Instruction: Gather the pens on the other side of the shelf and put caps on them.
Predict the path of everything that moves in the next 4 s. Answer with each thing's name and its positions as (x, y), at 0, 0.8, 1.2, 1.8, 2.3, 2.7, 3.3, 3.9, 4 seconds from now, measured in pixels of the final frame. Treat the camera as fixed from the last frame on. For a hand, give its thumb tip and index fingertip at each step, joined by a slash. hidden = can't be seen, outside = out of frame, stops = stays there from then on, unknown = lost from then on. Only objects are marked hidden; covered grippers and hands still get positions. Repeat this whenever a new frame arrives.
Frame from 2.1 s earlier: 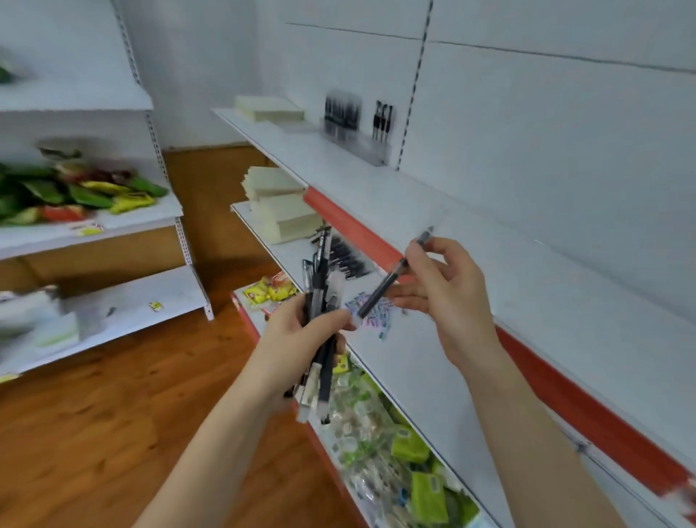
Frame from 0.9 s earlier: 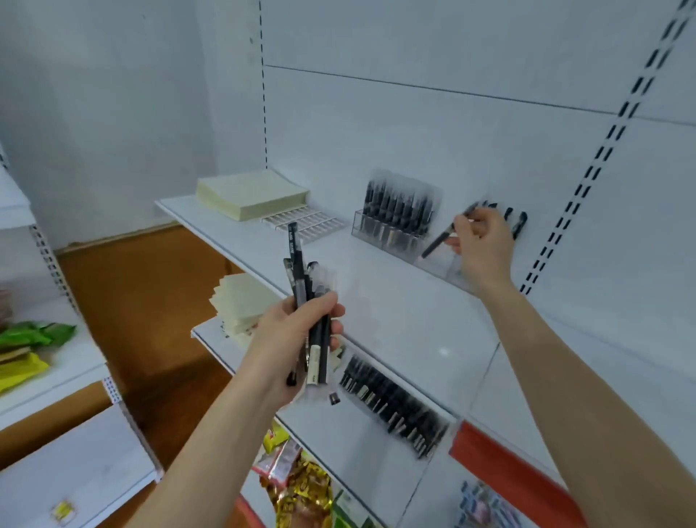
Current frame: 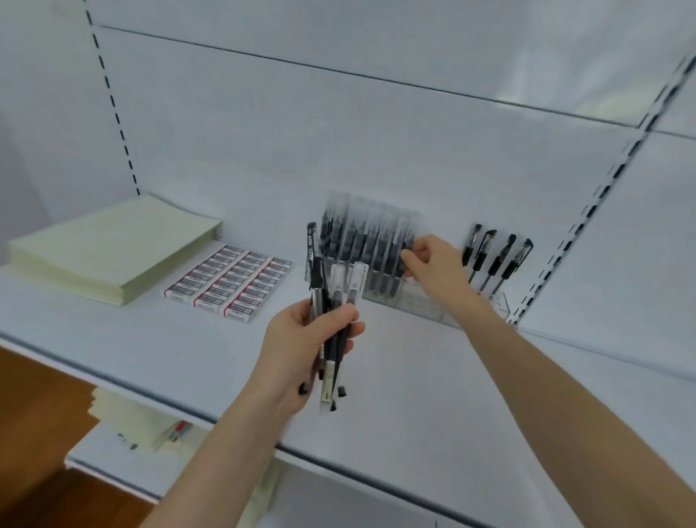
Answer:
bunch of black pens: (329, 316) (347, 281) (341, 280) (374, 291) (343, 295) (343, 293) (356, 296) (395, 306) (396, 306)
clear-capped pen: hidden (455, 228) (420, 250) hidden hidden hidden hidden hidden hidden
clear-capped pen: hidden hidden hidden (388, 309) (456, 231) (436, 245) (428, 253) hidden hidden
black-capped gel pen: hidden hidden hidden hidden hidden hidden hidden (517, 276) (539, 265)
left hand: (351, 306)/(349, 307) (372, 272)/(368, 275) (363, 273)/(364, 268) (398, 285)/(399, 278) (368, 282)/(363, 285) (363, 284)/(365, 283) (376, 283)/(378, 279) (421, 297)/(421, 300) (420, 300)/(422, 302)
right hand: (403, 250)/(407, 252) (492, 190)/(491, 197) (434, 223)/(434, 232) (413, 255)/(411, 263) (484, 202)/(485, 202) (453, 214)/(453, 214) (447, 235)/(448, 240) (548, 249)/(554, 254) (569, 242)/(577, 245)

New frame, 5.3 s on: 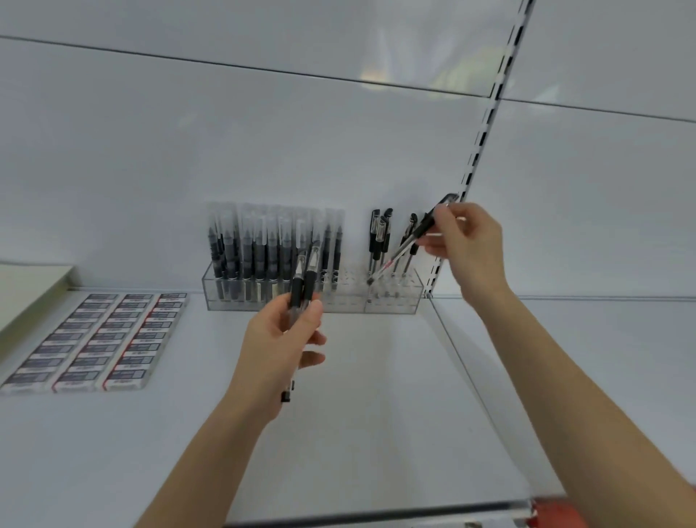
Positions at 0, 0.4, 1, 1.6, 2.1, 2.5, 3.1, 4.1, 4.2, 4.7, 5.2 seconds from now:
bunch of black pens: (298, 318) (298, 322) (303, 322) (328, 325) hidden hidden hidden hidden hidden hidden hidden
black-capped gel pen: (413, 237) (400, 230) (393, 235) (391, 248) (391, 248) (391, 248) (391, 248) hidden hidden hidden hidden
black-capped gel pen: hidden hidden hidden (345, 314) (434, 237) (414, 230) (408, 252) hidden hidden hidden hidden
black-capped gel pen: hidden hidden hidden hidden (308, 330) (314, 340) (324, 338) (432, 233) (428, 232) (411, 251) hidden
left hand: (320, 302)/(325, 301) (315, 311)/(319, 310) (321, 312)/(320, 299) (349, 311)/(350, 301) (321, 294)/(339, 309) (318, 313)/(336, 310) (335, 314)/(340, 303) (343, 377)/(328, 347) (342, 377)/(326, 347) (342, 372)/(326, 346) (337, 377)/(328, 351)
right hand: (438, 205)/(434, 212) (408, 199)/(406, 203) (401, 204)/(399, 209) (364, 261)/(362, 271) (455, 210)/(464, 203) (425, 198)/(428, 192) (405, 233)/(409, 230) (447, 202)/(452, 199) (440, 201)/(446, 197) (416, 231)/(421, 227) (574, 384)/(584, 359)

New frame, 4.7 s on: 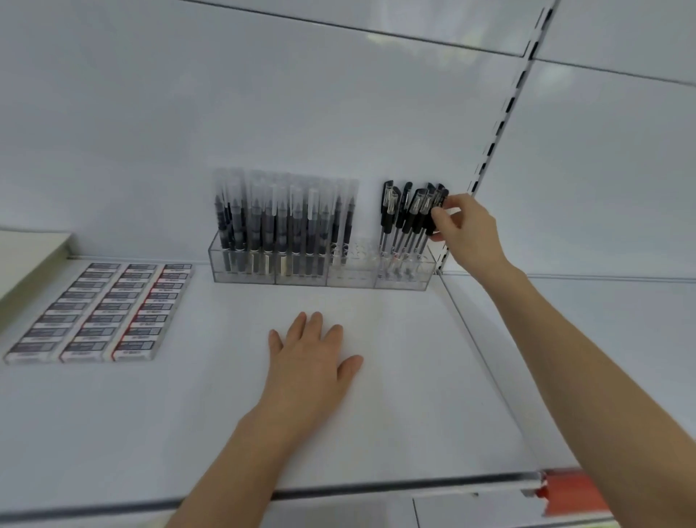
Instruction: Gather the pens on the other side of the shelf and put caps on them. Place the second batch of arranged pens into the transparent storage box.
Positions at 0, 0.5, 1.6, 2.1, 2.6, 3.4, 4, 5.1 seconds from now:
left hand: (355, 350)/(338, 323) (350, 354)/(340, 328) outside outside outside outside outside outside
right hand: (434, 207)/(438, 203) (594, 368)/(604, 343) outside outside outside outside outside outside

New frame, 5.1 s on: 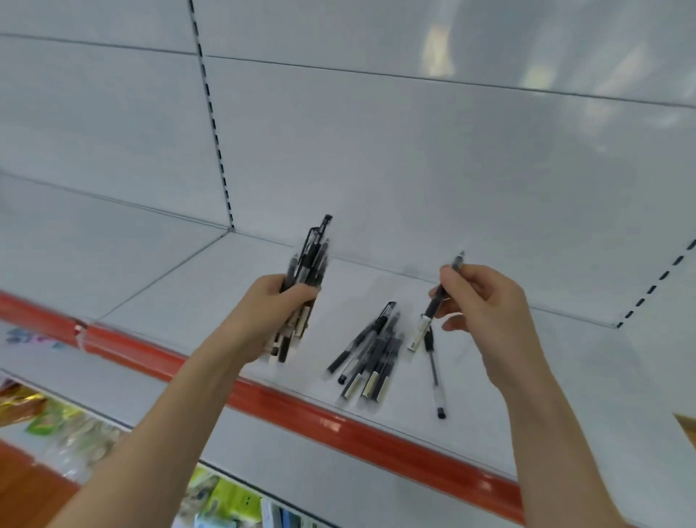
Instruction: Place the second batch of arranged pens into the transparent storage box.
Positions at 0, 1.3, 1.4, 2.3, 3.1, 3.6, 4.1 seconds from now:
bunch of mixed pens: (301, 288) outside outside outside outside outside outside
clear-capped pen: (436, 302) outside outside outside outside outside outside
left hand: (314, 289)/(308, 302) outside outside outside outside outside outside
right hand: (441, 268)/(435, 276) outside outside outside outside outside outside

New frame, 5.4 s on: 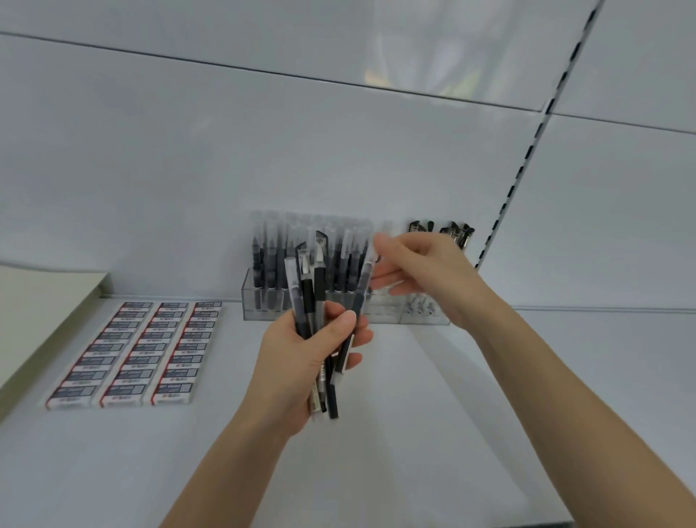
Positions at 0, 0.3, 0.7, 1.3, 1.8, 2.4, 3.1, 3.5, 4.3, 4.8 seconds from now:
bunch of mixed pens: (314, 324) (309, 330) (303, 338) (350, 337) (355, 333) (361, 336) (308, 340) (309, 339) (336, 343) hidden
clear-capped pen: (355, 312) (422, 233) (382, 266) hidden hidden hidden hidden hidden hidden hidden
black-capped gel pen: hidden hidden (320, 319) (416, 289) (456, 245) hidden hidden hidden hidden hidden
clear-capped pen: hidden hidden hidden hidden hidden (378, 344) (414, 233) (401, 244) hidden hidden
black-capped gel pen: hidden hidden hidden hidden hidden hidden hidden hidden (357, 327) (473, 247)
left hand: (352, 316)/(344, 312) (351, 317)/(340, 320) (325, 320)/(334, 318) (374, 316)/(381, 308) (377, 313)/(383, 309) (378, 314)/(383, 312) (327, 320)/(339, 315) (330, 321)/(333, 307) (360, 325)/(362, 317) (375, 310)/(377, 331)
right hand: (374, 236)/(372, 256) (444, 196)/(445, 195) (384, 241)/(384, 241) (437, 243)/(439, 261) (470, 215)/(470, 220) (426, 257)/(419, 277) (425, 199)/(422, 201) (411, 200)/(410, 207) (392, 251)/(385, 269) (501, 210)/(498, 210)

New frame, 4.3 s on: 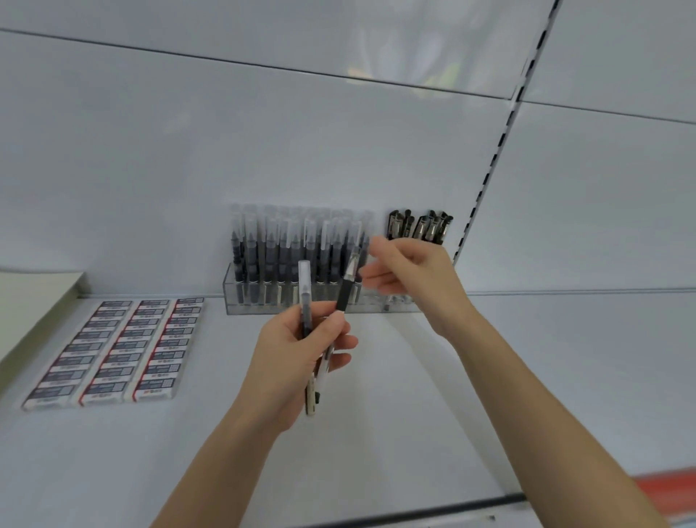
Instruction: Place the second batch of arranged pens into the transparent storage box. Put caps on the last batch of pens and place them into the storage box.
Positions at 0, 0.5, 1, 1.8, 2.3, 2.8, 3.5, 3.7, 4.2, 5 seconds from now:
black-capped gel pen: (337, 316) (450, 235) (419, 258) hidden hidden hidden hidden hidden hidden hidden
clear-capped pen: hidden (328, 332) (334, 328) (412, 237) (385, 230) (371, 254) hidden hidden hidden hidden
left hand: (340, 313)/(343, 306) (355, 298)/(358, 318) (340, 314)/(347, 301) (341, 378)/(326, 343) (337, 378)/(322, 343) (339, 376)/(323, 342) (444, 454)/(423, 430) outside outside outside
right hand: (370, 240)/(364, 258) (475, 197)/(472, 197) (422, 235)/(426, 241) (437, 195)/(436, 186) (400, 183)/(398, 176) (379, 213)/(376, 212) (590, 387)/(597, 371) outside outside outside

